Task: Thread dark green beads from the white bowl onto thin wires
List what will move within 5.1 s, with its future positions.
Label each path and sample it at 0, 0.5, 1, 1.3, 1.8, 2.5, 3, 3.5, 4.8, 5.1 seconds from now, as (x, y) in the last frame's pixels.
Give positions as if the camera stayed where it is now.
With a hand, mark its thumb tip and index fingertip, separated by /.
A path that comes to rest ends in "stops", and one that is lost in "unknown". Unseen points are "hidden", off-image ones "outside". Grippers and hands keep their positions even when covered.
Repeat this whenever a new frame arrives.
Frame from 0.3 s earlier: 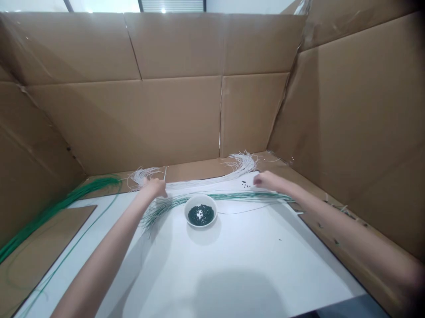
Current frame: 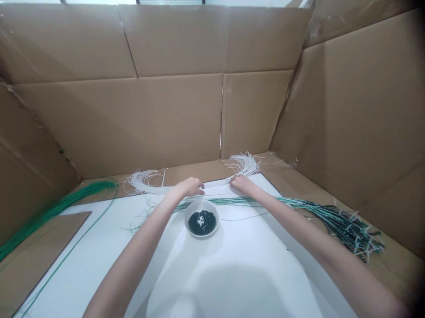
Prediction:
thin white wire: (218, 185) (226, 149) (211, 152) (173, 172) (153, 193) (186, 175) (186, 176) (192, 178) (222, 164) (223, 166)
thin green wire: hidden hidden hidden hidden hidden (31, 315) (45, 290) (4, 285) (91, 251) (88, 254)
left hand: (203, 193)/(203, 190) (211, 165)/(208, 171) unknown
right hand: (234, 184)/(233, 187) (242, 145)/(240, 146) (281, 138)/(279, 139) (229, 166)/(228, 148) (159, 201)/(156, 205) (181, 179)/(179, 184) (181, 179)/(178, 185) (182, 177)/(180, 186) (217, 155)/(204, 165) (216, 155)/(203, 165)

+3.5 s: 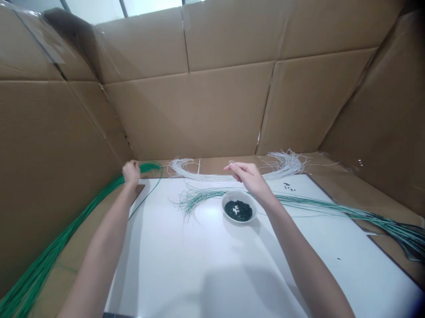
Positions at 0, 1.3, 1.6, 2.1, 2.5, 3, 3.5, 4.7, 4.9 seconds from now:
thin white wire: (238, 165) (270, 155) (271, 157) (264, 159) (258, 159) (231, 169) (235, 169) stops
thin green wire: (100, 221) (151, 212) (150, 214) (152, 208) (156, 205) (161, 199) (167, 194) (163, 198) (163, 198)
left hand: (138, 163)/(138, 163) (190, 188)/(192, 192) (189, 190)/(190, 192) (215, 183)/(213, 164) (248, 172)/(251, 168) (227, 175)/(225, 177) (232, 170)/(230, 181) (237, 169)/(237, 172) (234, 168)/(235, 172)
right hand: (230, 163)/(225, 172) (267, 145)/(250, 155) (265, 145)/(248, 155) (255, 150)/(234, 161) (247, 154)/(232, 148) (237, 165)/(236, 167) (241, 162)/(239, 161) (241, 165)/(243, 165) (239, 167)/(242, 163)

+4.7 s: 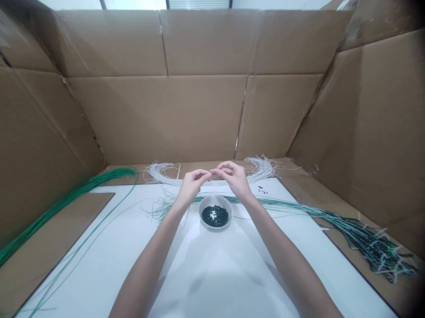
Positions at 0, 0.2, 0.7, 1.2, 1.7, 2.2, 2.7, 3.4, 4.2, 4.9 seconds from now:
thin white wire: (211, 172) (210, 173) (202, 182) (203, 192) (206, 189) (210, 188) stops
thin green wire: (129, 208) (129, 209) (132, 206) (132, 206) (140, 202) stops
left hand: (212, 174)/(213, 177) (209, 174)/(211, 177) (202, 181)/(205, 183) (205, 193)/(206, 197) (205, 188)/(206, 191) (208, 189)/(209, 191) (207, 189)/(210, 192) (207, 190)/(210, 192) (207, 189)/(211, 191) (207, 187)/(209, 188)
right hand: (215, 170)/(218, 171) (214, 172)/(217, 168) (222, 225)/(219, 219) (218, 218)/(216, 213) (217, 195)/(215, 192) (220, 190)/(215, 189) stops

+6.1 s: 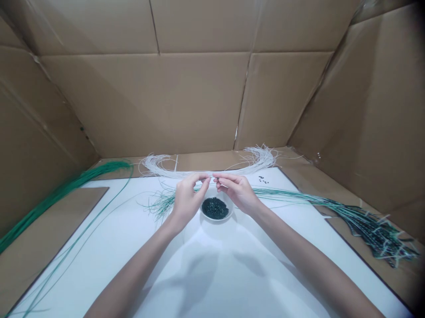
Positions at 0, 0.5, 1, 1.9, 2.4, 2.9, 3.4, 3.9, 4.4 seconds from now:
dark green bead: (214, 178) (217, 179) (217, 180) (217, 180) (216, 181) (216, 181) (217, 180) (205, 176) (207, 177)
right hand: (220, 181)/(215, 176) (218, 182)/(215, 174) (219, 182)/(216, 172) (219, 182)/(216, 176) (218, 183)/(216, 182) (218, 184)/(217, 183) (220, 182)/(218, 183) (215, 198)/(211, 186) (219, 212)/(217, 218)

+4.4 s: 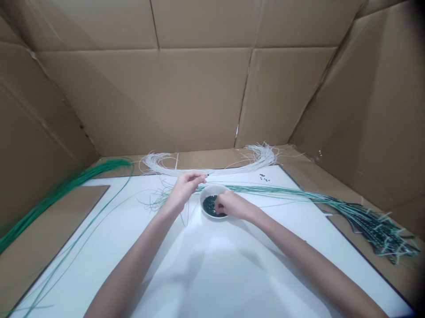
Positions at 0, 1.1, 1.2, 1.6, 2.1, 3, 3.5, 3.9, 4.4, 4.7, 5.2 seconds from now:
thin white wire: (207, 176) (217, 173) stops
right hand: (220, 210)/(218, 215) (228, 176)/(227, 171) (228, 176)/(228, 172) (228, 176)/(227, 172) (228, 176)/(227, 172) (228, 176)/(227, 171) (226, 177)/(225, 174) (227, 176)/(226, 170) stops

